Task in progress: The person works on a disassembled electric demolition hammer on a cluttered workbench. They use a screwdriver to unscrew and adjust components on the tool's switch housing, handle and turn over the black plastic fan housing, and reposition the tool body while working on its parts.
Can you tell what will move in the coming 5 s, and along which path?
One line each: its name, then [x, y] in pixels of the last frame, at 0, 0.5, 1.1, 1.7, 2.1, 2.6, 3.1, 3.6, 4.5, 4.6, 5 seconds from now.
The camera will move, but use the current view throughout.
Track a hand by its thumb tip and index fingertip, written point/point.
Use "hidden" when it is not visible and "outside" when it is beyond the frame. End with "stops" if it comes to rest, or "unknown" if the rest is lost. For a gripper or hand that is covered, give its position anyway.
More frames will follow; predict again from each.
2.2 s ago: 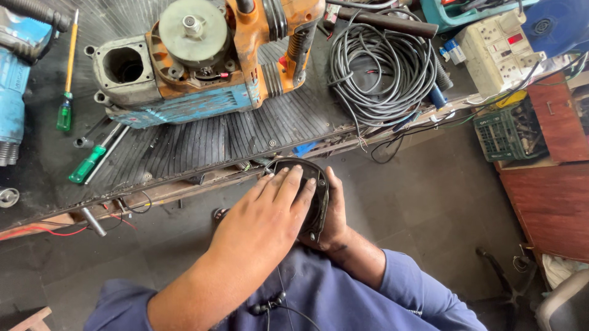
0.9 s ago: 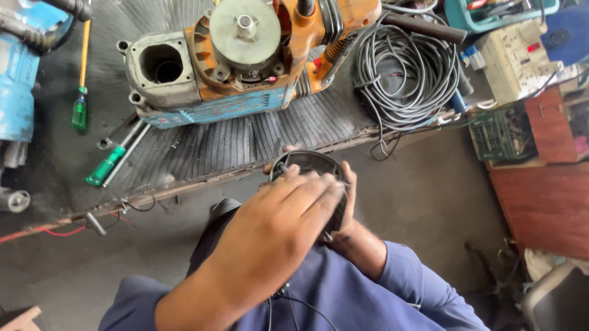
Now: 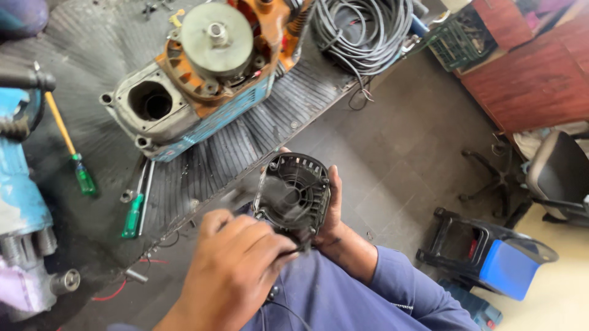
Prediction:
black plastic fan housing: [293, 193] [291, 183] [307, 163] [340, 155] [335, 163] [341, 165] [342, 159] [343, 164] [364, 159] [361, 160] [352, 173]
thin plastic baffle ring: [269, 211] [276, 207] [307, 162] [349, 156] [356, 157] [366, 156] [358, 152] [359, 156] [363, 159] [360, 160] [391, 167]
left hand: [288, 262]/[286, 250] [252, 230]/[259, 217] [295, 203]/[284, 170] [344, 196]/[323, 162] [369, 203]/[371, 176] [387, 196]/[382, 172] [391, 179]/[374, 132] [382, 185]/[364, 127] [368, 192]/[317, 148] [365, 193]/[319, 148] [384, 195]/[366, 162]
right hand: [337, 164]/[278, 151] [336, 155]/[277, 139] [352, 131]/[288, 121] [374, 118]/[315, 135] [364, 123]/[315, 151] [365, 123]/[317, 151] [363, 126]/[334, 130] [369, 129]/[317, 148] [391, 114]/[320, 137] [387, 120]/[320, 141] [377, 130]/[322, 155]

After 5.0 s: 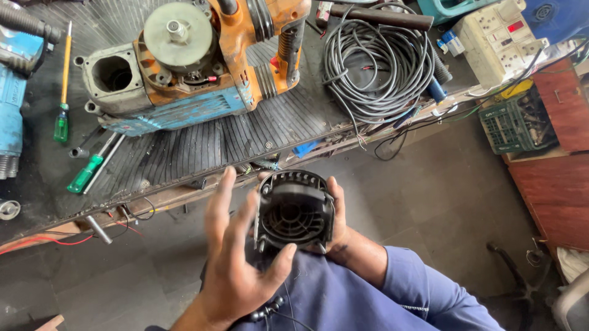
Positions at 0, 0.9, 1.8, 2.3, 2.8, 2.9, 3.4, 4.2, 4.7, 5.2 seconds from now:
black plastic fan housing: [294, 211] [291, 215] [282, 214] [295, 213] [295, 213] [294, 215] [289, 217] [266, 201] [225, 197] [205, 194]
thin plastic baffle ring: [293, 213] [291, 213] [281, 214] [295, 211] [294, 212] [293, 213] [286, 216] [261, 196] [188, 183] [97, 238]
left hand: [285, 242]/[250, 196] [285, 273]/[289, 238] [253, 230]/[267, 184] [301, 255]/[309, 181] [302, 253]/[301, 182] [297, 254]/[301, 183] [290, 254]/[293, 185] [258, 246]/[261, 237] [192, 234]/[181, 222] [91, 210]/[101, 199]
right hand: [335, 176]/[271, 181] [331, 182]/[271, 187] [313, 179]/[265, 189] [324, 174]/[275, 179] [325, 178]/[279, 187] [324, 178]/[278, 188] [315, 179]/[270, 192] [303, 167]/[251, 173] [259, 159]/[208, 170] [249, 169]/[192, 157]

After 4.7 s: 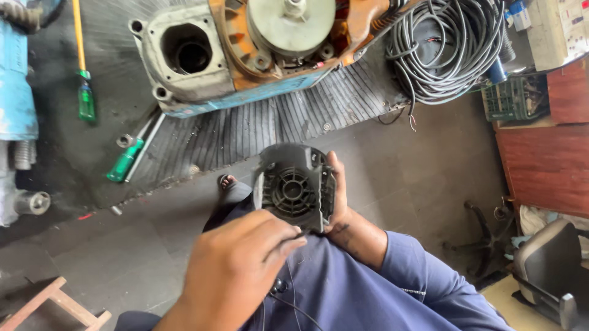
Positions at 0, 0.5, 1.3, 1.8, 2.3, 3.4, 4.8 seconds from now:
black plastic fan housing: [294, 188] [284, 190] [299, 200] [328, 170] [350, 158] [352, 157] [357, 163]
thin plastic baffle ring: [287, 188] [182, 245] [143, 222] [192, 227] [246, 225] [352, 184] [356, 166]
left hand: [301, 244]/[290, 233] [170, 214]/[175, 199] [193, 207]/[203, 201] [243, 214]/[259, 206] [287, 203]/[293, 193] [320, 205]/[320, 208] [333, 195]/[331, 200]
right hand: [335, 150]/[269, 156] [336, 165]/[263, 146] [358, 186]/[284, 157] [390, 149]/[312, 123] [407, 132]/[328, 115] [404, 134]/[340, 130] [409, 138]/[341, 135]

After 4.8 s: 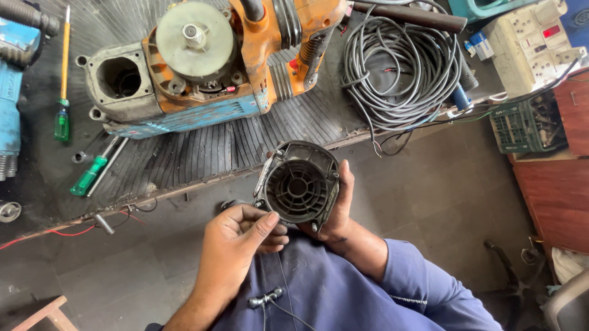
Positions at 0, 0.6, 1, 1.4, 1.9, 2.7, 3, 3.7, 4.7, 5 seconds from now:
black plastic fan housing: [298, 184] [292, 185] [293, 194] [290, 202] [289, 205] [295, 209] [286, 203] [272, 215] [275, 185] [257, 183]
thin plastic baffle ring: [296, 187] [292, 185] [289, 196] [284, 205] [282, 207] [292, 212] [286, 206] [272, 215] [273, 187] [257, 185]
left hand: [270, 215]/[272, 221] [296, 249]/[298, 208] [293, 227]/[305, 183] [280, 224]/[294, 179] [278, 226]/[290, 179] [274, 227]/[244, 159] [232, 201]/[251, 179] [251, 208]/[254, 178] [189, 231]/[221, 202] [172, 206]/[193, 155]
right hand: [348, 160]/[285, 157] [341, 155]/[278, 160] [336, 169]/[288, 162] [330, 167]/[277, 174] [326, 170]/[276, 180] [334, 162]/[263, 175] [322, 160]/[264, 179] [302, 177]/[264, 191] [304, 139]/[232, 160] [292, 137]/[212, 158]

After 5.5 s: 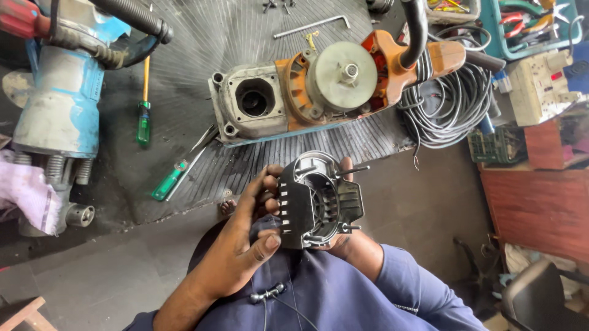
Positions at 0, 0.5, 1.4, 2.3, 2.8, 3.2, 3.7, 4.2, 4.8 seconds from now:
black plastic fan housing: [317, 200] [303, 212] [277, 194] [131, 201] [153, 187] [158, 179] [146, 165] [256, 85] outside
thin plastic baffle ring: [318, 200] [305, 212] [278, 194] [128, 201] [151, 187] [155, 182] [152, 171] [253, 87] outside
left hand: [277, 242]/[267, 172] [258, 247]/[256, 180] [243, 237]/[229, 170] [63, 180]/[93, 154] [116, 159]/[139, 150] [122, 150]/[161, 144] outside/[118, 125] [190, 117]/[227, 97] outside
right hand: [354, 156]/[270, 169] [335, 175]/[264, 180] [336, 178]/[272, 162] [162, 250]/[185, 135] [172, 235]/[182, 136] [173, 233]/[186, 131] [172, 240]/[217, 124] [284, 150]/[353, 56] [448, 108]/[495, 87]

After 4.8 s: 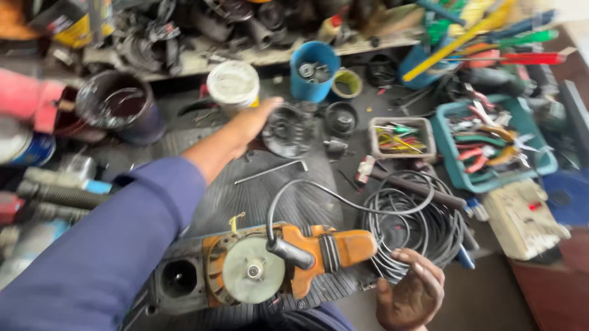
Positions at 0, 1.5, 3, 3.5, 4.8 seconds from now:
black plastic fan housing: [287, 131] [270, 139] stops
thin plastic baffle ring: [287, 131] [270, 139] stops
motor armature with pale fan disc: [252, 269] [266, 283] [314, 158] [315, 169] [297, 188]
orange and blue demolition hammer body: [256, 269] [280, 256] [264, 279] [256, 269] [250, 283]
left hand: [282, 94]/[290, 111] outside/[252, 255] [332, 152]/[308, 135] [320, 174]/[305, 150] [218, 327]/[193, 246]
right hand: [381, 277]/[421, 265] [320, 230]/[350, 204] [322, 302]/[337, 282] [317, 256]/[326, 244] outside/[337, 280]

